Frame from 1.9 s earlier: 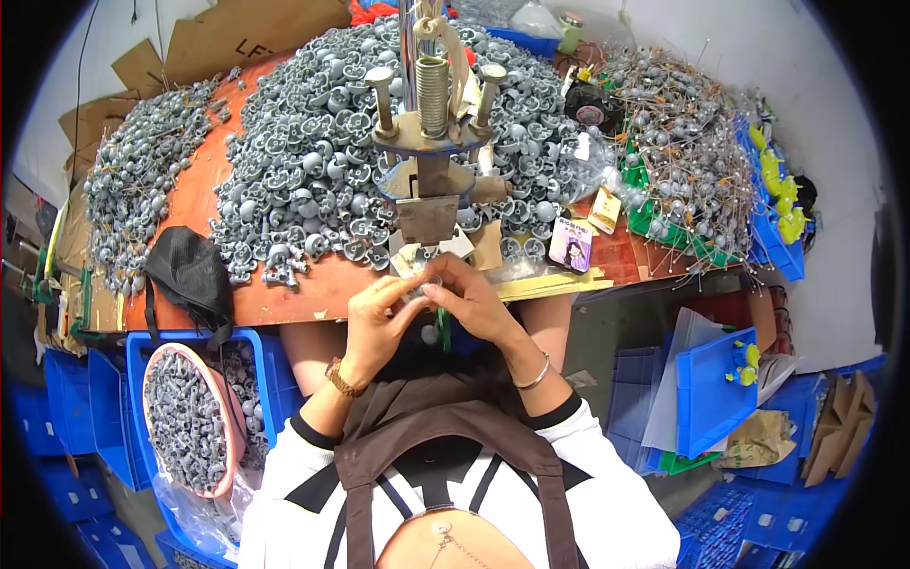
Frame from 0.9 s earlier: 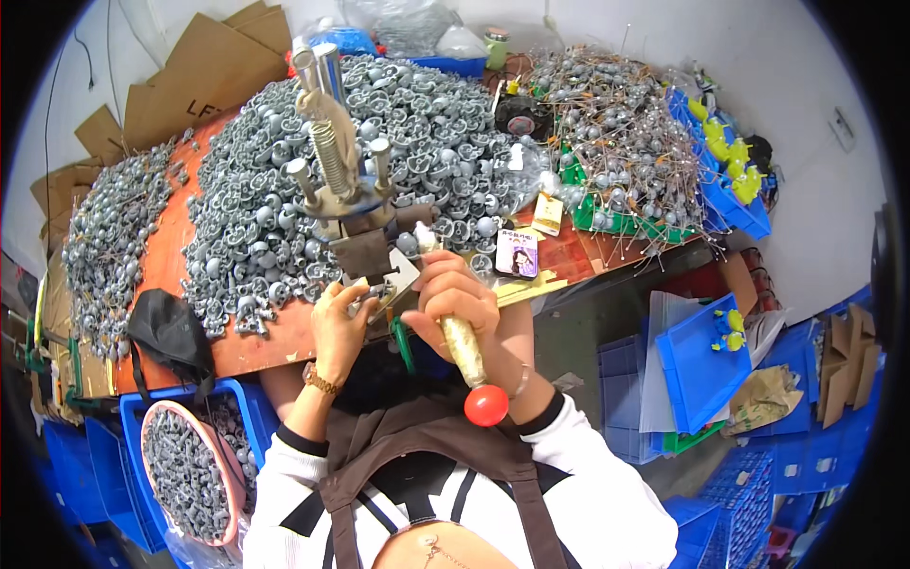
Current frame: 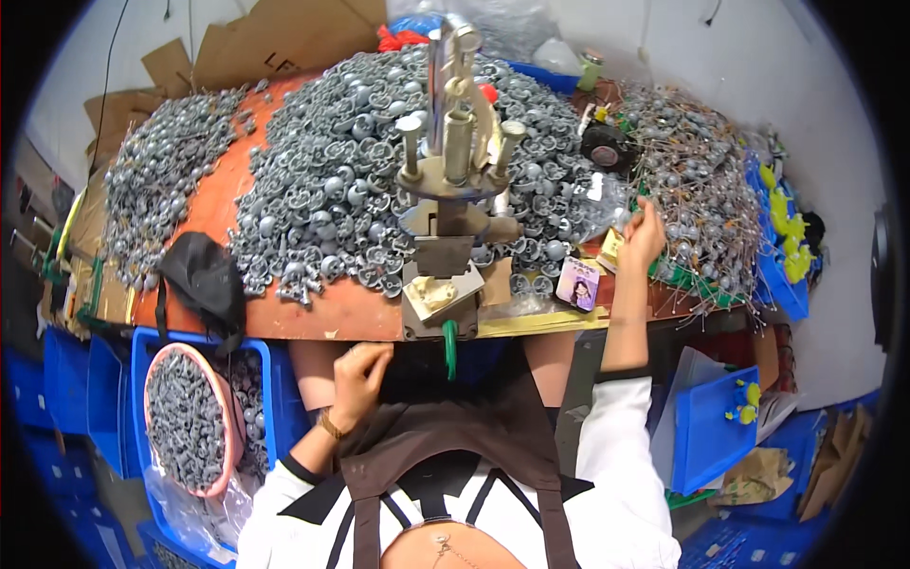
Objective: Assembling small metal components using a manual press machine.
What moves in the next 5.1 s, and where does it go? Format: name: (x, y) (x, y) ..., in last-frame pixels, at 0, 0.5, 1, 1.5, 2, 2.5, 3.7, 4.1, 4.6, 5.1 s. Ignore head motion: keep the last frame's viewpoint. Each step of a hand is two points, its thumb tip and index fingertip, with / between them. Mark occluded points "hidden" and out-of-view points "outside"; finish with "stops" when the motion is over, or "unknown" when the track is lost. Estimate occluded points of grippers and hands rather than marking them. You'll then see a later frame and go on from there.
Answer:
wire with gray ball: (626, 216) (567, 322) (526, 342) (491, 360) (454, 337) (443, 327) (430, 321) (456, 320) (452, 320) (446, 304)
gray dome shell: hidden (365, 253) (442, 288) stops
small gray connector: hidden hidden hidden hidden (390, 254) (417, 300) (409, 313) (442, 305) (430, 316) (429, 286)
left hand: (389, 354)/(390, 348) (380, 258)/(364, 240) (452, 298)/(441, 278) (401, 210)/(389, 204) (387, 264)/(391, 252) (398, 303)/(405, 289) (385, 300)/(397, 285) (369, 284)/(325, 256) (412, 324)/(403, 288) (430, 294)/(424, 281)
right hand: (652, 201)/(642, 199) (598, 303)/(576, 306) (547, 319)/(533, 318) (514, 342)/(504, 334) (461, 338)/(457, 337) (449, 332)/(456, 341) (433, 326)/(420, 317) (459, 307)/(452, 295) (450, 316)/(444, 303) (447, 307)/(456, 311)

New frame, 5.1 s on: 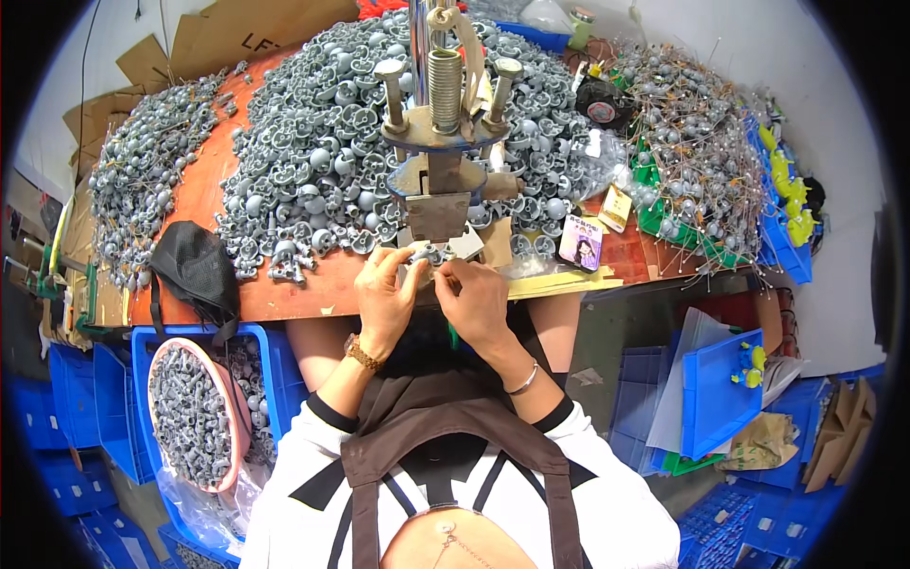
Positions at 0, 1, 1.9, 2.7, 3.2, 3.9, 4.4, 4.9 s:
press lever with red knob: (481, 100) (518, 265) (483, 96) stops
wire with gray ball: (441, 270) (427, 276) (454, 342) hidden hidden hidden hidden hidden
gray dome shell: (437, 256) (424, 261) (437, 368) hidden hidden hidden hidden hidden
small gray connector: (421, 253) (408, 262) (425, 369) hidden hidden hidden hidden hidden
wire with gray ball: hidden hidden (657, 187) (553, 298) (494, 307) (492, 308) (488, 337) (493, 351)
gray dome shell: hidden hidden hidden (398, 234) (442, 252) stops
left hand: (423, 262)/(415, 248) (400, 276)/(402, 259) (415, 370)/(423, 383) (394, 240)/(390, 228) (427, 264)/(434, 251) (414, 196)/(417, 183) (403, 196)/(401, 192) (411, 204)/(407, 185)
right hand: (442, 273)/(451, 276) (509, 236)/(529, 204) (705, 186)/(694, 158) (593, 263)/(577, 247) (560, 271)/(539, 271) (557, 273)/(539, 295) (531, 289)/(519, 303) (492, 313)/(486, 321)

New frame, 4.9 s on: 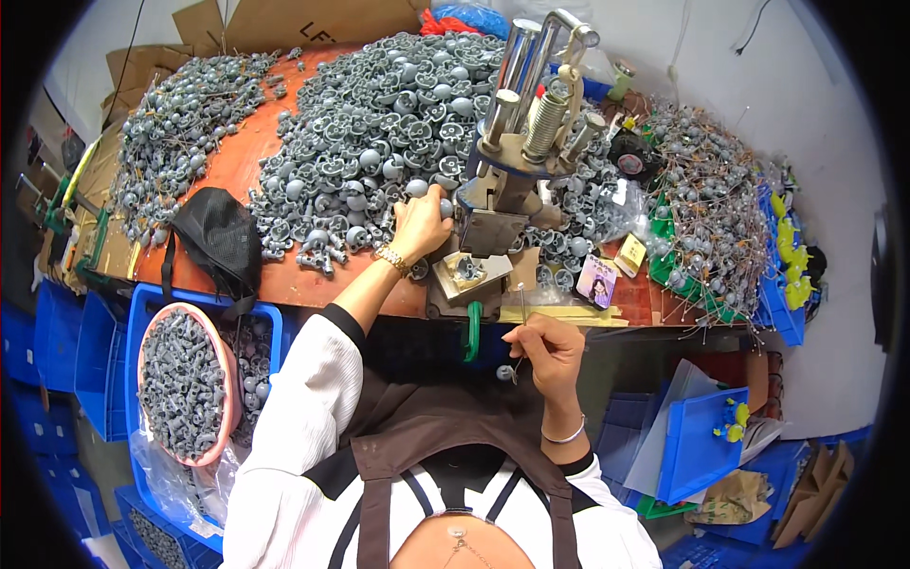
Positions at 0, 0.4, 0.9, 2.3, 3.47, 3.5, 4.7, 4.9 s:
press lever with red knob: (537, 131) (537, 131) (537, 131) (537, 131) (547, 127) (551, 118) (553, 137) (553, 137)
wire with gray ball: (515, 364) (496, 328) (469, 320) (501, 340) (476, 301) (477, 300) hidden hidden
small gray connector: hidden (443, 195) (436, 288) (508, 292) (461, 268) (460, 267) hidden hidden
left hand: (447, 219)/(445, 201) (437, 217)/(442, 184) (418, 287)/(423, 278) (389, 276)/(384, 254) (459, 279)/(460, 266) (460, 280)/(460, 267) (421, 339)/(422, 326) (396, 280)/(396, 264)
right hand: (520, 328)/(512, 336) (500, 331)/(495, 339) (469, 322)/(465, 332) (498, 291)/(498, 291) (557, 160)/(551, 144) (563, 140)/(558, 120) (650, 194)/(650, 199) (648, 201)/(642, 211)

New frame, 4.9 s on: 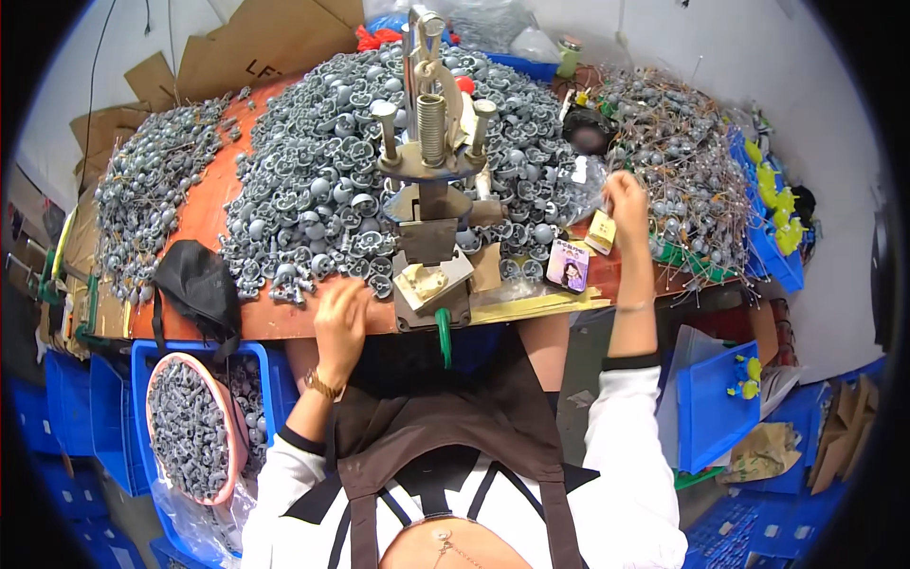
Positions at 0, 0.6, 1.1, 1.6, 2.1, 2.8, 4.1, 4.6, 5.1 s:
press lever with red knob: (472, 131) (472, 131) (472, 131) (472, 131) (472, 131) (472, 131) (472, 131) (496, 106) (478, 127)
wire with gray ball: (603, 199) (578, 233) (607, 248) (495, 337) (502, 373) (434, 315) (433, 296) (437, 304) (431, 326)
gray dome shell: hidden (389, 266) (422, 276) (430, 279) (430, 279) (430, 279) (430, 279) (430, 279) (434, 335)
small gray connector: hidden hidden hidden hidden hidden (410, 291) (419, 279) (417, 280) (422, 338)
left hand: (365, 300)/(362, 285) (399, 277)/(386, 254) (447, 283)/(427, 262) (422, 286)/(414, 262) (358, 235)/(344, 231) (395, 301)/(401, 284) (419, 289)/(415, 275) (420, 292)/(416, 280) (432, 347)/(428, 354)
right hand: (610, 175)/(605, 186) (610, 196)/(604, 196) (623, 249)/(633, 236) (518, 328)/(515, 327) (514, 323)/(508, 326) (438, 319)/(452, 328) (434, 289)/(445, 293) (489, 145)/(493, 119) (611, 199)/(609, 200)

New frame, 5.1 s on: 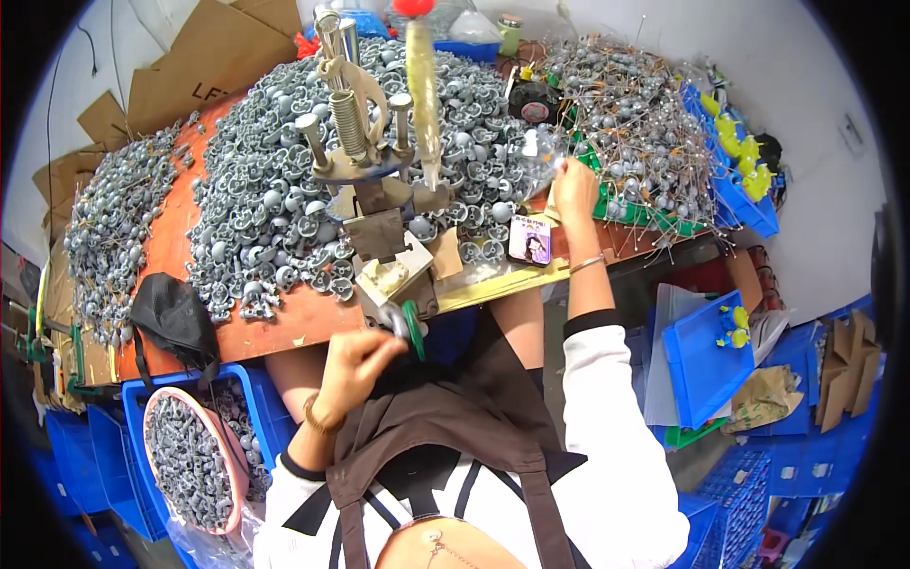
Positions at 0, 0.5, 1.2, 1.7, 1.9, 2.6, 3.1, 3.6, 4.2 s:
wire with gray ball: hidden (547, 182) (506, 285) (444, 310) (455, 320) (410, 326) (391, 314) (395, 311) (393, 320)
gray dome shell: hidden hidden (354, 266) (386, 270) stops
small gray connector: hidden hidden hidden hidden hidden hidden (337, 275) (378, 298) (370, 314)
left hand: (400, 343)/(399, 350) (344, 313)/(338, 296) (363, 282)/(357, 262) (398, 280)/(379, 264) (355, 264)/(340, 255) (310, 252)/(301, 244) (346, 286)/(343, 270) (369, 303)/(370, 287) (377, 321)/(370, 304)
right hand: (563, 166)/(561, 168) (553, 164)/(547, 167) (502, 266)/(486, 252) (460, 308)/(450, 304) (459, 308)/(449, 307) (413, 329)/(408, 321) (397, 314)/(398, 311) (402, 314)/(411, 318) (408, 328)/(422, 330)

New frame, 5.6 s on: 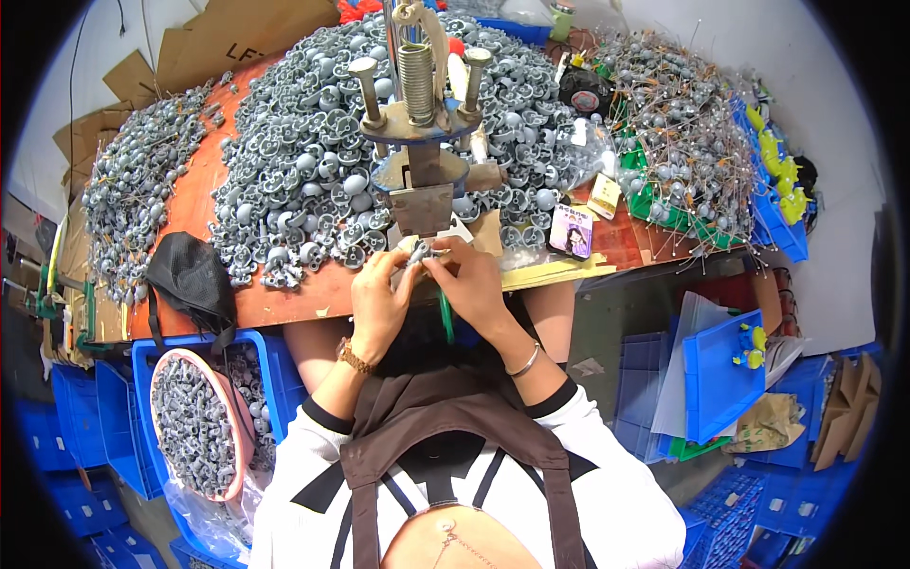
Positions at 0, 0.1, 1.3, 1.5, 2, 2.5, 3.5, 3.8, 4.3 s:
wire with gray ball: (438, 262) (437, 261) (426, 304) (465, 349) hidden hidden hidden hidden hidden
gray dome shell: (428, 248) (428, 248) (425, 312) (427, 334) hidden hidden hidden hidden hidden
small gray connector: (418, 253) (418, 251) (412, 332) (412, 344) hidden hidden hidden hidden hidden
wire with gray ball: hidden hidden hidden hidden (581, 248) (630, 148) (483, 329) (430, 286) (427, 292)
gray dome shell: hidden hidden hidden hidden (353, 256) (358, 245) (428, 250) stops
small gray connector: hidden hidden hidden hidden hidden hidden hidden (391, 254) (412, 285)
left hand: (416, 266)/(410, 255) (414, 259)/(408, 248) (423, 336)/(420, 345) (399, 356)/(402, 363) (364, 262)/(349, 245) (359, 254)/(363, 242) (339, 242)/(338, 225) (376, 262)/(381, 249) (406, 291)/(399, 252)
right hand: (430, 264)/(439, 244) (429, 261)/(438, 238) (600, 116)/(608, 122) (606, 117)/(612, 126) (588, 178)/(591, 191) (649, 149)/(632, 148) (489, 296)/(482, 294) (444, 294)/(449, 297) (435, 295)/(446, 303)

